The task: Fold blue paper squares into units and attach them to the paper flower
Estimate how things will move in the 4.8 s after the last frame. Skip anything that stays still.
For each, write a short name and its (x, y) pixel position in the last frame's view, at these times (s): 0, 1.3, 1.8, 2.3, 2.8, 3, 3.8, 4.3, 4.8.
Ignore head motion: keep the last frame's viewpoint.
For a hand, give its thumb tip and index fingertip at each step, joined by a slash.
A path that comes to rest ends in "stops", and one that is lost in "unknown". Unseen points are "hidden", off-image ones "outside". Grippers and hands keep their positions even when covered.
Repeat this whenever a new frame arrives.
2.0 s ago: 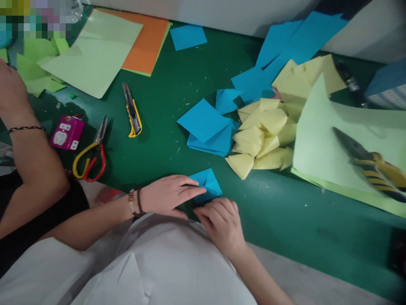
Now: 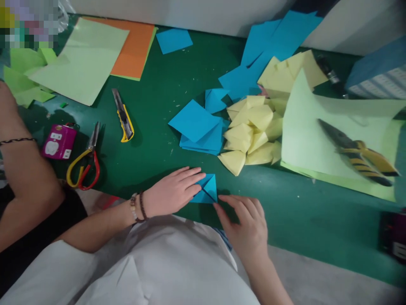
folded blue paper square: (204, 189) (204, 198) (204, 199) (203, 198) (202, 200) (202, 200) (202, 197) (201, 197) (205, 197)
left hand: (194, 196)/(200, 191) (200, 195)/(205, 192) (201, 196)/(206, 192) (201, 194)/(205, 192) (200, 196)/(204, 193) (201, 195)/(206, 192) (199, 209)/(205, 197) stops
right hand: (218, 201)/(218, 197) (215, 201)/(211, 190) (214, 201)/(208, 191) (213, 200)/(209, 192) (213, 201)/(209, 192) (213, 203)/(209, 191) (211, 204)/(209, 191) (211, 204)/(208, 191) (229, 195)/(223, 193)

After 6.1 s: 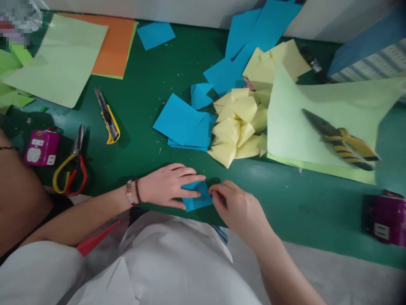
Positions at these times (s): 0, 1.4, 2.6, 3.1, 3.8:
folded blue paper square: (197, 194) (194, 190) (188, 163) (191, 166) (204, 159)
left hand: (189, 207)/(198, 195) (203, 197)/(208, 168) (197, 153)/(188, 155) (190, 141)/(193, 157) (202, 160)/(204, 166)
right hand: (216, 191)/(211, 194) (210, 189)/(210, 190) (198, 158)/(199, 163) (201, 156)/(201, 157) (215, 147)/(211, 141)

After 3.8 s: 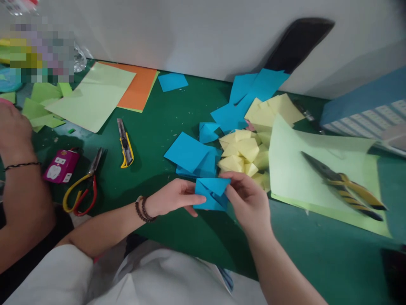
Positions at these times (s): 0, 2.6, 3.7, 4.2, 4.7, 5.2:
folded blue paper square: (212, 194) (206, 179) (207, 184) (212, 181) (208, 184) (208, 187)
left hand: (211, 197)/(212, 200) (201, 174)/(204, 170) (206, 168)/(198, 176) (210, 170)/(182, 182) (205, 167)/(187, 183) (210, 175)/(215, 173)
right hand: (222, 183)/(219, 176) (216, 191)/(217, 183) (226, 191)/(217, 188) (226, 185)/(229, 171) (225, 189)/(214, 180) (223, 191)/(209, 186)

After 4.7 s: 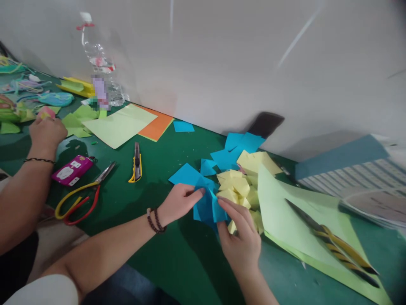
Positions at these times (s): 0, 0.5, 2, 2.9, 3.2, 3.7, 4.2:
folded blue paper square: (209, 206) (209, 208) (216, 211) (212, 219) (210, 221) (213, 216) (213, 209)
left hand: (208, 189)/(190, 203) (213, 193)/(215, 198) (210, 200)/(211, 192) (210, 205)/(208, 205) (208, 206)/(208, 208) (209, 203)/(212, 198) (204, 203)/(213, 193)
right hand: (223, 215)/(215, 201) (222, 216)/(211, 205) (230, 214)/(225, 202) (227, 210)/(219, 206) stops

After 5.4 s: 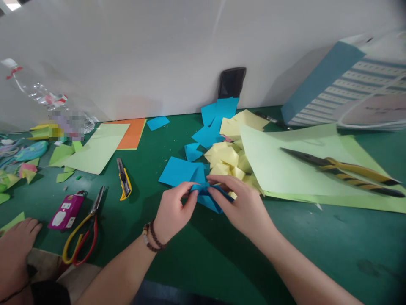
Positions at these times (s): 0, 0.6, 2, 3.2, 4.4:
folded blue paper square: (207, 193) (207, 188) (211, 210) (196, 188) (203, 208)
left hand: (197, 191)/(200, 191) (200, 193)/(197, 186) (192, 202)/(206, 199) (195, 192)/(195, 180) (199, 203)/(201, 193)
right hand: (211, 186)/(207, 179) (216, 188)/(217, 164) (211, 197)/(209, 188) (207, 189)/(206, 185) (215, 196)/(212, 195)

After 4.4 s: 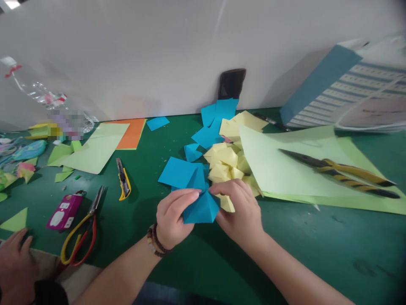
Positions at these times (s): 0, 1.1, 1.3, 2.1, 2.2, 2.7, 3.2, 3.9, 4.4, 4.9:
folded blue paper square: (202, 208) (202, 197) (204, 200) (203, 202) (204, 199) (198, 198) (200, 194) (204, 201) (203, 202) (202, 198)
left hand: (198, 203)/(201, 194) (195, 197)/(204, 184) (199, 197)/(204, 180) (198, 191)/(202, 183) (199, 192)/(201, 188) (194, 191)/(198, 191) (190, 187)/(194, 186) (200, 192)/(196, 194) (196, 189)/(199, 190) (197, 189)/(199, 189)
right hand: (215, 196)/(211, 195) (209, 197)/(202, 184) (207, 192)/(202, 189) (207, 188)/(205, 188) (208, 188)/(205, 188) (203, 192)/(201, 192) (199, 202)/(200, 180) (208, 191)/(205, 186) (214, 195)/(202, 194) (207, 194)/(202, 187)

